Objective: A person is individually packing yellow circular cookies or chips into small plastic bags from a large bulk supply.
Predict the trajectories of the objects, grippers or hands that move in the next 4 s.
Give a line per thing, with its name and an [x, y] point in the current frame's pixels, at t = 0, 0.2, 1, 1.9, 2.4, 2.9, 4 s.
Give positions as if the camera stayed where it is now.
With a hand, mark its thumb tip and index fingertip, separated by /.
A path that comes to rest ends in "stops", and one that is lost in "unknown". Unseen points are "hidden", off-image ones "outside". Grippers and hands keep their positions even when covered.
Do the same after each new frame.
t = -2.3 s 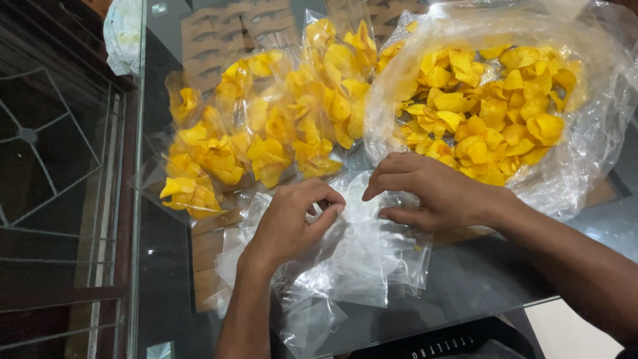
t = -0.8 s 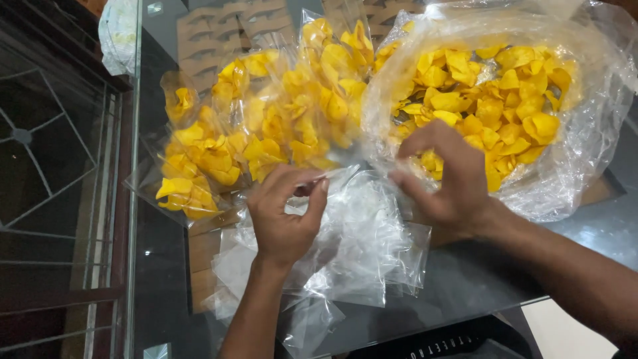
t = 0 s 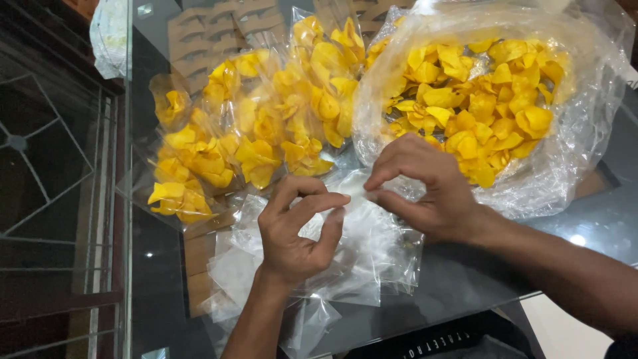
left hand: [337, 206]/[344, 199] [354, 203]/[354, 203] [334, 193]/[335, 201] [333, 191]/[336, 198] [333, 192]/[336, 199] [343, 203]/[349, 206] [356, 197]/[341, 209]
right hand: [365, 193]/[369, 188] [357, 205]/[360, 197] [371, 295]/[387, 273] [360, 275]/[376, 258] [359, 274]/[375, 257] [374, 230]/[380, 229] [373, 234]/[375, 195]

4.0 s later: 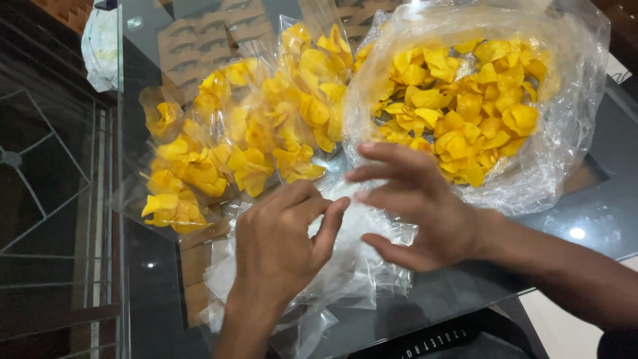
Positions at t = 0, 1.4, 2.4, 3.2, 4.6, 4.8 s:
small clear plastic bag: [354, 211] [332, 197] [352, 191] [346, 183] [333, 194] [331, 187]
yellow chip: hidden hidden [363, 192] [350, 180] [344, 199] [342, 199]
yellow chip: hidden hidden hidden hidden [368, 151] [336, 184]
left hand: [344, 202]/[330, 213] [299, 198]/[314, 183] [328, 195]/[353, 177] [332, 185]/[347, 155] [312, 198]/[338, 171] [309, 192]/[332, 165]
right hand: [362, 237]/[361, 199] [407, 100]/[411, 98] [372, 163]/[350, 172] [377, 183]/[362, 165] [379, 160]/[378, 138] [336, 192]/[342, 184]

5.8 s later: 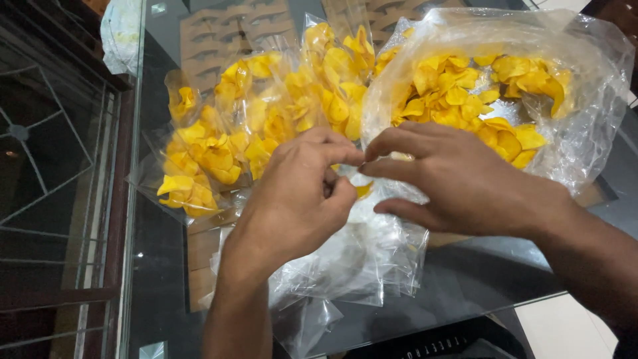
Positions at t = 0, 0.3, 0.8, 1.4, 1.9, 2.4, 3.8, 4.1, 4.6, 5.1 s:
small clear plastic bag: [359, 179] [346, 184] [350, 177] [357, 173] [356, 177] [356, 168] [352, 187] [348, 172] [355, 190] [365, 182]
yellow chip: hidden hidden hidden hidden [359, 164] [352, 152] hidden hidden hidden hidden
left hand: [340, 177]/[369, 161] [315, 180]/[357, 171] [314, 174]/[342, 172] [331, 179]/[351, 166] [342, 182]/[356, 147] [353, 171]/[365, 134] [379, 215]/[380, 197] [352, 185]/[341, 174] [384, 218]/[375, 184] [381, 223]/[364, 167]
right hand: [374, 214]/[360, 174] [417, 123]/[420, 116] [423, 119]/[400, 95] [426, 103]/[418, 96] [379, 157]/[371, 161] [354, 155]/[364, 168] [359, 176]/[340, 183] [363, 155]/[353, 144] [367, 185]/[346, 186] [381, 167]/[381, 158]

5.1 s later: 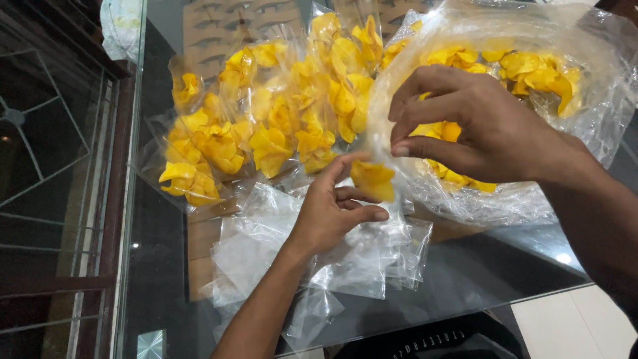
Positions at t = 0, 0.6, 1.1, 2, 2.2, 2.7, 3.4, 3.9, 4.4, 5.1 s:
small clear plastic bag: [375, 173] [371, 183] [367, 179] [371, 183] [374, 185] [374, 181] [380, 178] [383, 185] [378, 186] [366, 183]
yellow chip: hidden hidden hidden [405, 134] [402, 146] [381, 170] [388, 168] [383, 179] hidden hidden
left hand: [389, 215]/[373, 158] [379, 200]/[369, 177] [379, 199]/[371, 173] [383, 198]/[378, 178] [385, 202]/[381, 179] [382, 197]/[376, 173] [382, 196]/[378, 174] [379, 199]/[388, 177] [391, 209]/[383, 166] [381, 192]/[374, 168]
right hand: [395, 157]/[394, 148] [426, 140]/[421, 114] [432, 134]/[423, 128] [407, 104]/[403, 110] [401, 128]/[398, 125] [413, 142]/[414, 126] [439, 188]/[412, 143] [408, 177]/[400, 175] [407, 171]/[407, 167] [435, 167]/[419, 150]

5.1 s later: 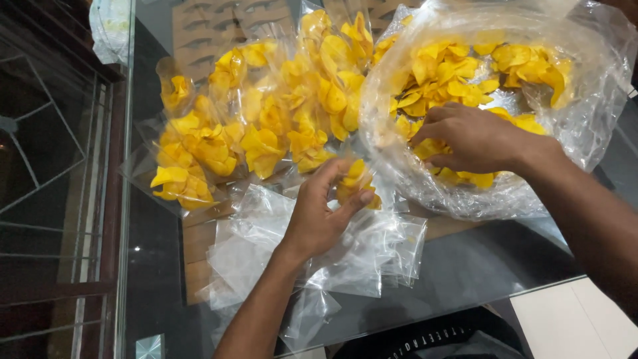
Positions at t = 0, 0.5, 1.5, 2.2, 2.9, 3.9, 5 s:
small clear plastic bag: [358, 182] [357, 182] [358, 184] [359, 184] [381, 182] [373, 173] [379, 179]
small yellow chip: hidden hidden hidden [389, 145] [399, 177] [392, 167] [398, 173]
left hand: [373, 190]/[366, 167] [372, 191]/[366, 167] [374, 193]/[362, 172] [378, 197]/[366, 173] [377, 198]/[372, 171] [373, 197]/[365, 172] [377, 199]/[374, 178]
right hand: [429, 163]/[412, 146] [443, 145]/[444, 132] [432, 127]/[425, 125] [400, 144]/[397, 135] [412, 153]/[408, 150] [410, 147]/[414, 138] [393, 157]/[393, 139]

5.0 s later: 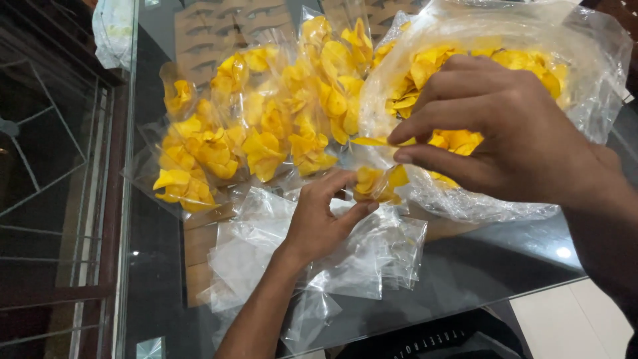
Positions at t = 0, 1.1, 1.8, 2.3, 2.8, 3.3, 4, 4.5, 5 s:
small clear plastic bag: [380, 182] [376, 176] [374, 180] [380, 186] [381, 186] [125, 170] [147, 142] [151, 137] [151, 137]
large yellow chip: [377, 142] [371, 161] [371, 171] [370, 165] [373, 172] [114, 156] hidden hidden hidden
left hand: [378, 201]/[375, 181] [371, 198]/[365, 175] [373, 197]/[371, 171] [362, 184]/[359, 171] [369, 153]/[362, 156] [71, 107]/[53, 102] [142, 104]/[148, 106] [82, 81]/[79, 69] [312, 248]/[297, 197]
right hand: [393, 160]/[394, 142] [391, 145]/[391, 152] [377, 152]/[361, 139] [397, 159]/[381, 134] [423, 154]/[419, 147] [424, 156]/[423, 150] [423, 163]/[420, 159] [421, 170]/[419, 165] [404, 200]/[396, 182]

